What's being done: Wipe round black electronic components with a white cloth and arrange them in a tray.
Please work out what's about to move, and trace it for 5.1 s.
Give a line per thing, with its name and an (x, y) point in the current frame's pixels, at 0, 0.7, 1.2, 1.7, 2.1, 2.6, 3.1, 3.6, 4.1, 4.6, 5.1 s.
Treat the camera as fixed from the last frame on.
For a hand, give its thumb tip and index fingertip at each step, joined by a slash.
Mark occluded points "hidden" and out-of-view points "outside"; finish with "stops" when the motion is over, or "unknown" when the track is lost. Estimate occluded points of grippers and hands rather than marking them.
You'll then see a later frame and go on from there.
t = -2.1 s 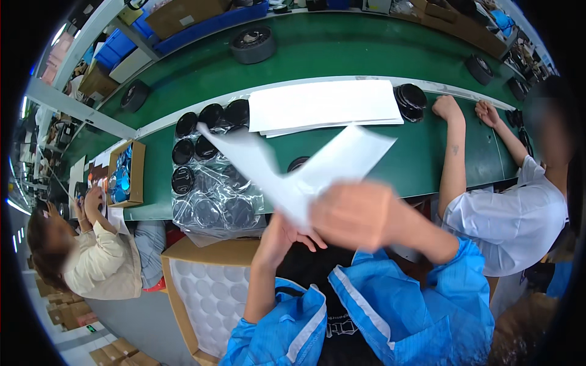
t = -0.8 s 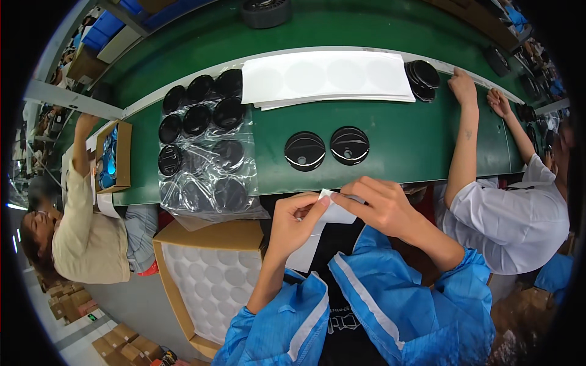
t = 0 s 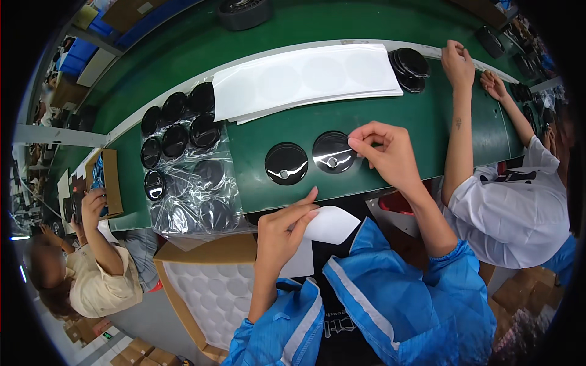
white backing sheet: (325, 227) (327, 226) (328, 227) (342, 195) (292, 252) (302, 244) (300, 244) (295, 229) (307, 256) (305, 249) (305, 249)
clear round film: hidden hidden hidden hidden hidden hidden hidden hidden (306, 172) (291, 166) (290, 165)
left hand: (313, 210)/(313, 205) (316, 213)/(315, 209) (313, 213)/(315, 207) (312, 204)/(312, 191) (288, 253)/(288, 240) (281, 255)/(284, 244) (290, 234)/(294, 225) (280, 217)/(286, 213) (294, 235)/(294, 233) (300, 229)/(294, 229) (300, 229)/(295, 228)
right hand: (351, 142)/(352, 140) (345, 138)/(346, 136) (347, 142)/(347, 136) (363, 203)/(366, 155) (307, 255)/(289, 241) (300, 248)/(293, 237) (311, 231)/(307, 224) (318, 221)/(309, 219) (319, 154)/(320, 150) (305, 150)/(306, 148) (305, 149)/(307, 147)

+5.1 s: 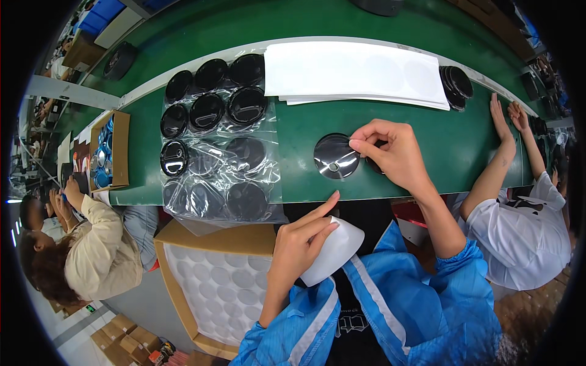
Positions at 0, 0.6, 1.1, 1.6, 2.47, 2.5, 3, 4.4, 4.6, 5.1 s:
white backing sheet: (336, 247) (336, 247) (335, 253) (332, 260) (338, 254) (337, 255) (287, 249) (316, 265) (315, 264) (299, 239)
round black disc: hidden hidden (385, 154) (331, 151) (463, 129) stops
round black disc: (174, 158) (174, 158) (174, 158) (174, 158) (174, 158) (174, 158) (176, 160) (339, 156) (326, 156) (326, 160)
left hand: (334, 226)/(327, 223) (336, 225)/(328, 224) (322, 232)/(320, 230) (318, 239)/(319, 235) (319, 230)/(322, 229) (318, 232)/(320, 231) (263, 231)/(264, 231) (291, 251)/(292, 245) (292, 247)/(293, 242) (286, 212)/(283, 213)
right hand: (353, 143)/(354, 142) (361, 150)/(360, 137) (382, 173)/(382, 143) (326, 171)/(319, 136) (443, 131)/(465, 109) (446, 128)/(469, 109) (189, 170)/(178, 155) (347, 171)/(353, 133) (330, 180)/(328, 135) (255, 122)/(241, 96)

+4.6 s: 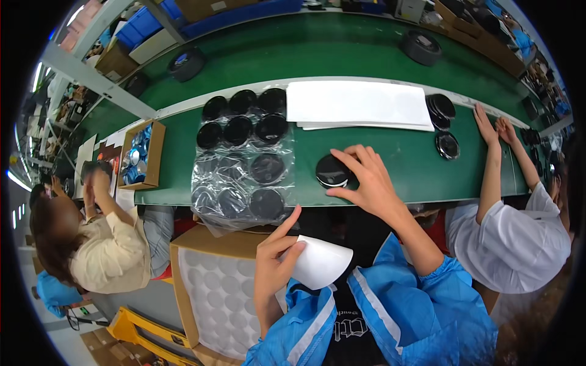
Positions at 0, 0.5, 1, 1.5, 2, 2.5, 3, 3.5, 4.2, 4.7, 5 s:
white backing sheet: (322, 261) (309, 243) (308, 243) (304, 244) (300, 245) (294, 245) (302, 240) (299, 240) (310, 248) (359, 209) (376, 224)
round black disc: (271, 128) (270, 130) (267, 135) (268, 130) (261, 131) (258, 134) (260, 128) (254, 58) (380, 170) (380, 165) (380, 165)
left hand: (303, 244)/(303, 242) (299, 218)/(296, 220) (294, 223)/(289, 225) (291, 225)/(286, 227) (286, 223)/(281, 227) (281, 223)/(274, 232) (287, 217)/(281, 222) (285, 215)/(279, 219) (285, 238)/(283, 240) (333, 196)/(335, 196) (355, 232)/(354, 226)
right hand: (336, 192)/(335, 154) (276, 144)/(266, 123) (271, 148)/(272, 130) (273, 149)/(265, 129) (267, 151)/(262, 134) (264, 149)/(264, 133) (257, 140)/(259, 127) (253, 53)/(259, 55) (378, 180)/(381, 150) (372, 237)/(396, 184) (411, 214)/(435, 178)

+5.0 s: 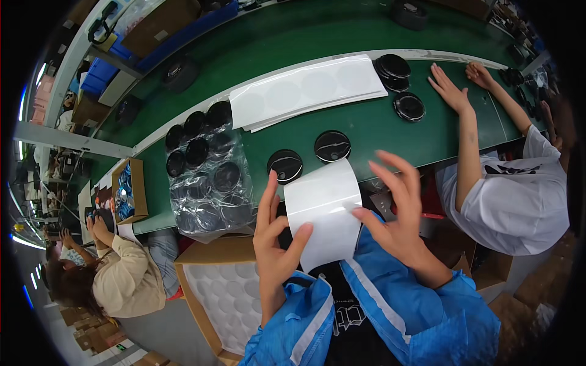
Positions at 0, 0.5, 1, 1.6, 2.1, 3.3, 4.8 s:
white backing sheet: (324, 212) (316, 229) (324, 209) (329, 216) (329, 216) (343, 208) (318, 229)
clear round film: hidden hidden (344, 164) (331, 150) (332, 150) (333, 146) hidden
left hand: (307, 224)/(307, 218) (312, 222)/(314, 218) (309, 203)/(305, 207) (321, 214)/(304, 223) (322, 214)/(306, 222) (329, 235)/(327, 224) (306, 221)/(301, 226)
right hand: (363, 194)/(377, 151) (341, 225)/(328, 212) (353, 155)/(353, 152) (343, 139)/(345, 138) (344, 140)/(345, 139) (375, 211)/(380, 186) (301, 159)/(303, 157)

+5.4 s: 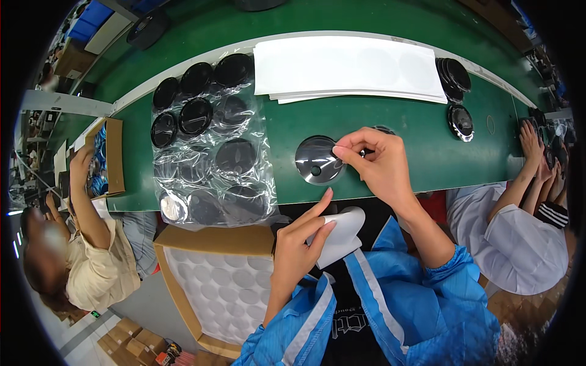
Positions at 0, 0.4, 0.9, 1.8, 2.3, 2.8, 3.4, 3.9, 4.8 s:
white backing sheet: (340, 234) (340, 235) (334, 241) (282, 237) (278, 234) (242, 223) hidden hidden hidden
round black disc: (319, 159) (319, 159) (319, 159) (330, 151) (338, 146) (399, 138) (483, 138) hidden hidden
round black disc: (378, 144) (378, 144) (387, 151) (356, 143) (335, 138) (391, 130) (465, 122) stops
round black disc: (196, 116) (196, 116) (196, 116) (196, 116) (196, 116) (196, 116) (196, 116) (197, 118) (328, 154)
left hand: (331, 223)/(318, 229) (332, 223)/(319, 229) (314, 228)/(321, 223) (251, 227)/(258, 223) (240, 219)/(246, 214) (201, 204)/(203, 201) (249, 200)/(239, 192) (255, 169)/(237, 150) (229, 178)/(211, 154)
right hand: (338, 151)/(338, 147) (338, 154)/(338, 144) (381, 167)/(380, 139) (313, 167)/(305, 140) (329, 164)/(321, 122) (386, 146)/(393, 109) (409, 112)/(422, 86) (202, 130)/(193, 113) (339, 163)/(346, 126)

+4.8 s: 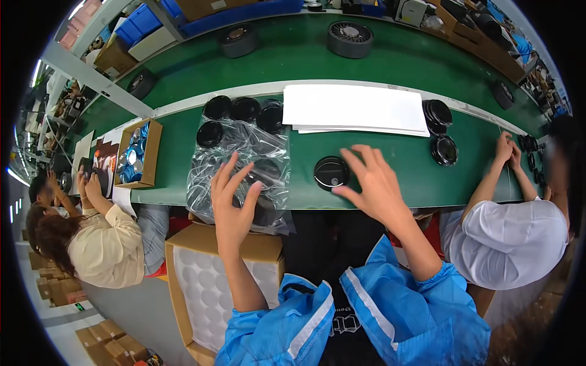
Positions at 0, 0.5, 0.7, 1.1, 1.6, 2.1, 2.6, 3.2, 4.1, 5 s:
round black disc: (210, 135) (210, 135) (210, 135) (203, 111) (373, 168) (374, 169) (380, 171) stops
white sheet of round films: (354, 107) (354, 107) (354, 107) (354, 107) (354, 107) (354, 107) (353, 108) (356, 216) (370, 233) (354, 242)
left hand: (254, 183)/(242, 162) (240, 186)/(228, 172) (248, 187)/(234, 175) (252, 189)/(239, 177) (260, 176)/(246, 161) (344, 193)/(342, 171) (368, 197)/(368, 165) (359, 197)/(360, 189) (362, 228)/(364, 220) (340, 221)/(342, 221)
right hand: (340, 180)/(346, 152) (311, 182)/(318, 140) (221, 151)/(216, 124) (200, 110)/(208, 106) (381, 156)/(382, 159) (371, 173)/(379, 137) (361, 128)/(364, 123) (378, 251)/(377, 242) (379, 227)/(374, 215) (399, 187)/(401, 186)

